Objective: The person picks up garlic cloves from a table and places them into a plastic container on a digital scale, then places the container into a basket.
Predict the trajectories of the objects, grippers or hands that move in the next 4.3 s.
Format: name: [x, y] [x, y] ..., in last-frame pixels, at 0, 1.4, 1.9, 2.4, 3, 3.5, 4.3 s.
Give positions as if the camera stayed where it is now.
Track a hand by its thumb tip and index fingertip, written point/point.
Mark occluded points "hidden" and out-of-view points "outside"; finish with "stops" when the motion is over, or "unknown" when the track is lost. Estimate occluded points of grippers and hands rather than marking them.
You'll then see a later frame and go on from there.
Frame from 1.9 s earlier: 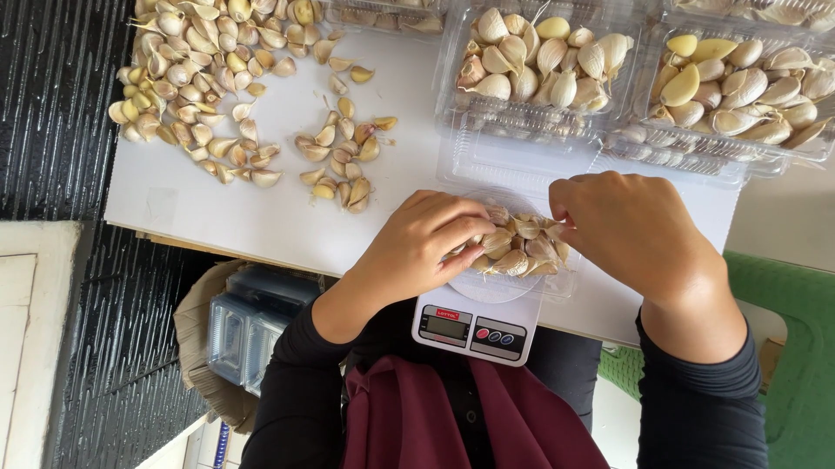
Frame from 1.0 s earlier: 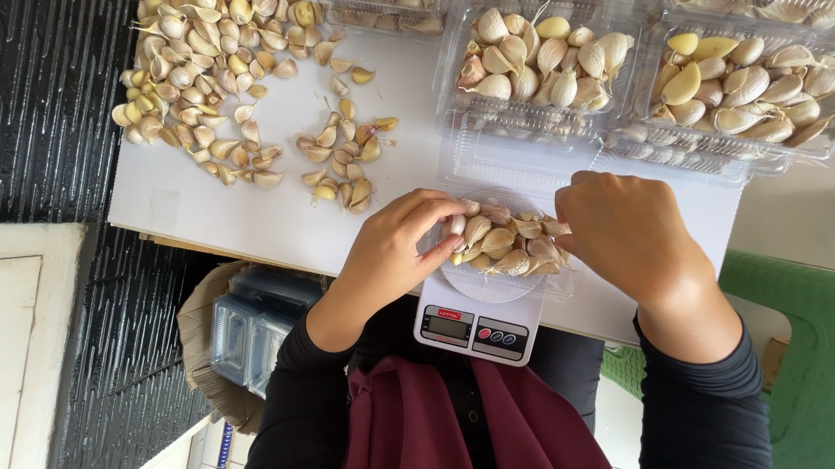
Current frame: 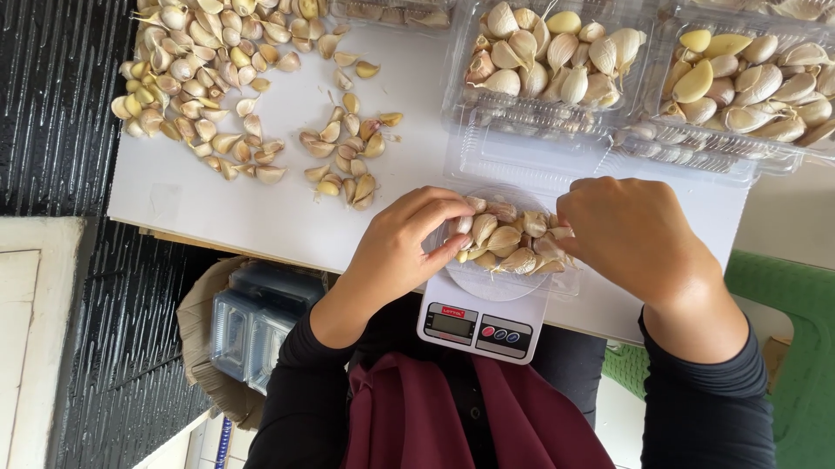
left hand: [465, 231]/[468, 214] [562, 287]/[580, 289] [545, 262]/[554, 277] [524, 278]/[533, 264] [519, 256]/[547, 245] [527, 262]/[533, 250] [517, 254]/[516, 252]
right hand: [569, 233]/[582, 231] [561, 220]/[579, 190] [559, 222]/[574, 185] [573, 226]/[573, 214] [557, 232]/[555, 205] stops

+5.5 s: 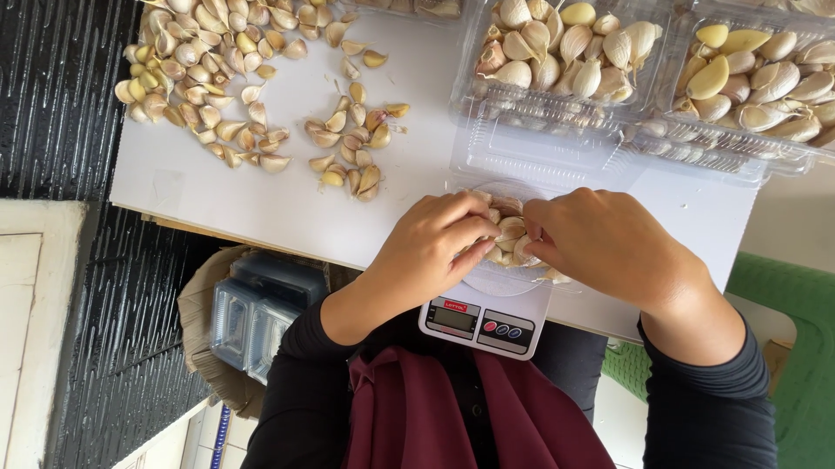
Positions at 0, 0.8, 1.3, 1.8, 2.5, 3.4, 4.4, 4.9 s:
left hand: [492, 240]/[494, 236] [470, 230]/[469, 224] [359, 183]/[333, 146] [377, 189]/[332, 136] [365, 183]/[334, 143] [341, 184]/[319, 170] [322, 187]/[301, 175] [325, 187]/[303, 163]
right hand: [536, 243]/[550, 240] [530, 241]/[536, 208] [498, 243]/[489, 215] [410, 164]/[353, 115] [392, 149]/[372, 131] [354, 157]/[347, 151] [351, 178]/[341, 161] [370, 177]/[365, 168]

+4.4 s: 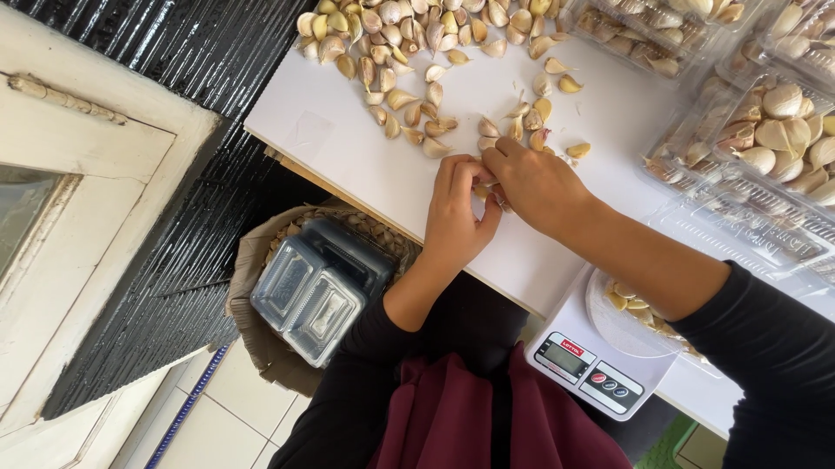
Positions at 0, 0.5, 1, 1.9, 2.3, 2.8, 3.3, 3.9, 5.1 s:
garlic clove: [502, 195] [554, 199] [692, 329] [675, 324] [663, 319] [652, 322] [647, 317] hidden hidden
left hand: [492, 196]/[487, 179] [506, 198]/[505, 170] [619, 282]/[629, 272] [658, 323]/[670, 331] [661, 335]/[666, 333] [633, 317]/[624, 315] [626, 309]/[626, 309] [545, 212]/[561, 172] [537, 212]/[526, 158]
right hand: [501, 191]/[499, 172] [564, 207]/[567, 197] [692, 344]/[695, 328] [684, 335]/[681, 327] [677, 328]/[677, 316] [675, 325]/[674, 324] [657, 332]/[669, 322] [597, 201]/[587, 182] [541, 189]/[539, 175]

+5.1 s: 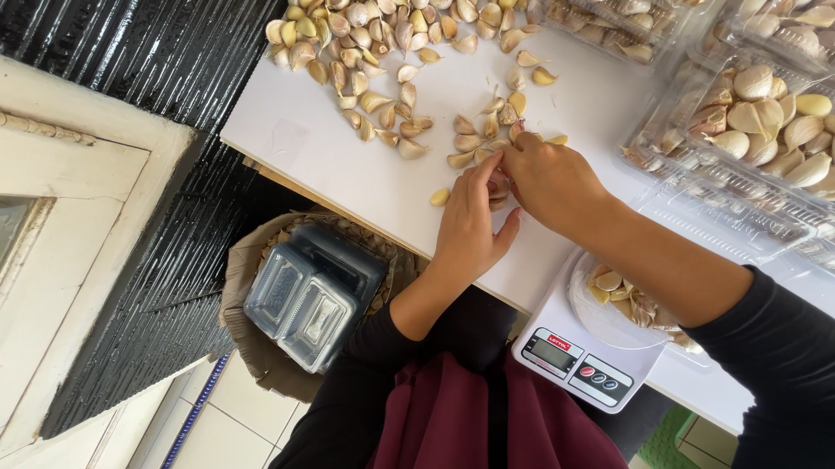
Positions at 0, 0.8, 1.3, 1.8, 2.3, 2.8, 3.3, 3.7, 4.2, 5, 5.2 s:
garlic clove: [502, 173] [614, 296] [639, 312] [643, 317] [637, 312] [638, 312] [637, 316] [644, 313] [627, 305] [624, 308] [615, 304]
left hand: [516, 208]/[499, 155] [585, 280]/[589, 271] [609, 297]/[608, 299] [613, 301]/[612, 303] [609, 302]/[603, 300] [613, 293]/[605, 294] [607, 294]/[603, 294] [607, 305]/[607, 277] [601, 291]/[605, 288] [600, 293]/[608, 294] [597, 288]/[608, 283]
right hand: [520, 184]/[517, 170] [629, 307]/[615, 297] [638, 317]/[634, 304] [633, 321]/[645, 315] [639, 316]/[637, 317] [634, 317]/[633, 306] [624, 321]/[638, 315] [640, 314]/[658, 319] [615, 305]/[628, 314] stops

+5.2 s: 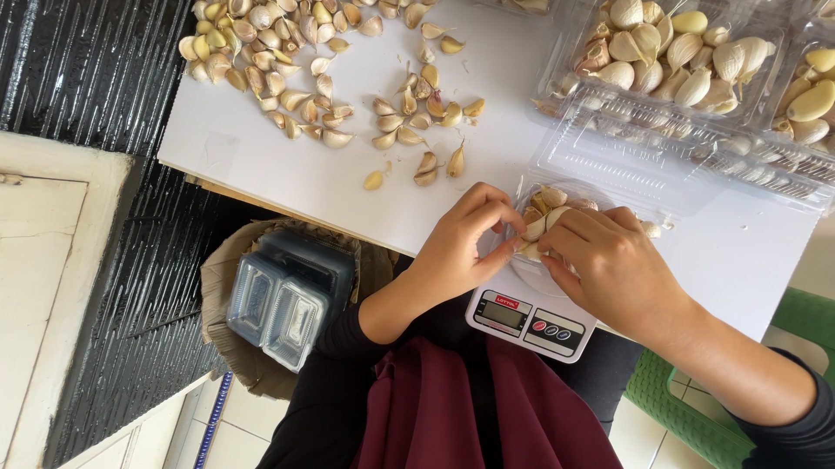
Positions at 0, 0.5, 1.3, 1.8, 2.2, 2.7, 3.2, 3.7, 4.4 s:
clear plastic container of garlic: [581, 231] [581, 231] [597, 242] [596, 239] [586, 239] [589, 238] [610, 201] [580, 188] [555, 185]
small bunch of garlic cloves: [420, 112] [420, 112] [420, 112] [420, 112] [420, 112] [420, 112] [406, 107] [380, 93] [347, 72]
left hand: [517, 238]/[522, 231] [522, 213]/[518, 174] [506, 189]/[531, 134] [553, 228]/[551, 200] [532, 231]/[517, 216] [512, 221]/[501, 240] [499, 160]/[503, 120] [445, 116]/[426, 63] [397, 69]/[391, 27]
right hand: [547, 253]/[554, 255] [641, 228]/[648, 210] [779, 268]/[719, 230] [640, 263]/[656, 262] [637, 263]/[656, 238] [629, 267]/[640, 238] [662, 227]/[667, 190] [632, 211]/[634, 169] [609, 198]/[607, 169]

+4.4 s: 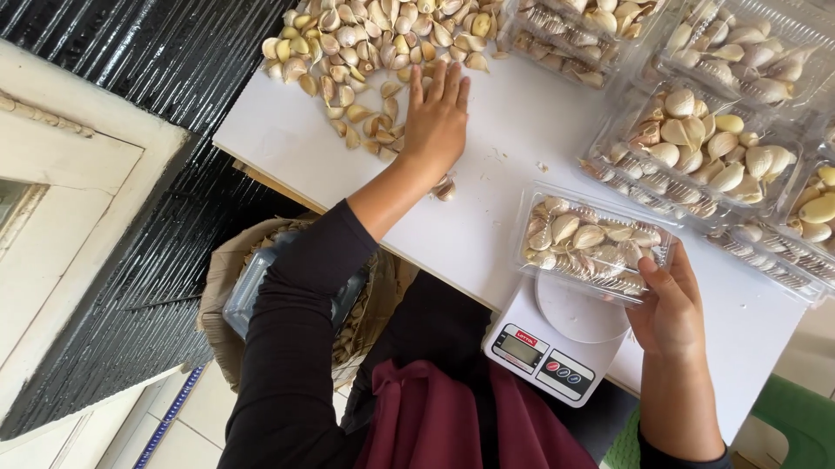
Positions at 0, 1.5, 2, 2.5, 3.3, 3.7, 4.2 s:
clear plastic container of garlic: [594, 242] [518, 112] [528, 102] stops
large heap of garlic cloves: [374, 39] [374, 39] [374, 39] [374, 39] [374, 39] [374, 39] [363, 26]
left hand: [466, 113]/[468, 76] [457, 88]/[460, 91] [461, 82]/[472, 86] [473, 74]/[477, 86] [446, 185]/[448, 154] [437, 217]/[423, 174] [326, 72]/[302, 34]
right hand: [646, 263]/[644, 237] [556, 176]/[557, 161] [567, 181]/[584, 157] [570, 181]/[566, 159] [528, 232]/[516, 214] [448, 216]/[454, 180] [385, 19]/outside

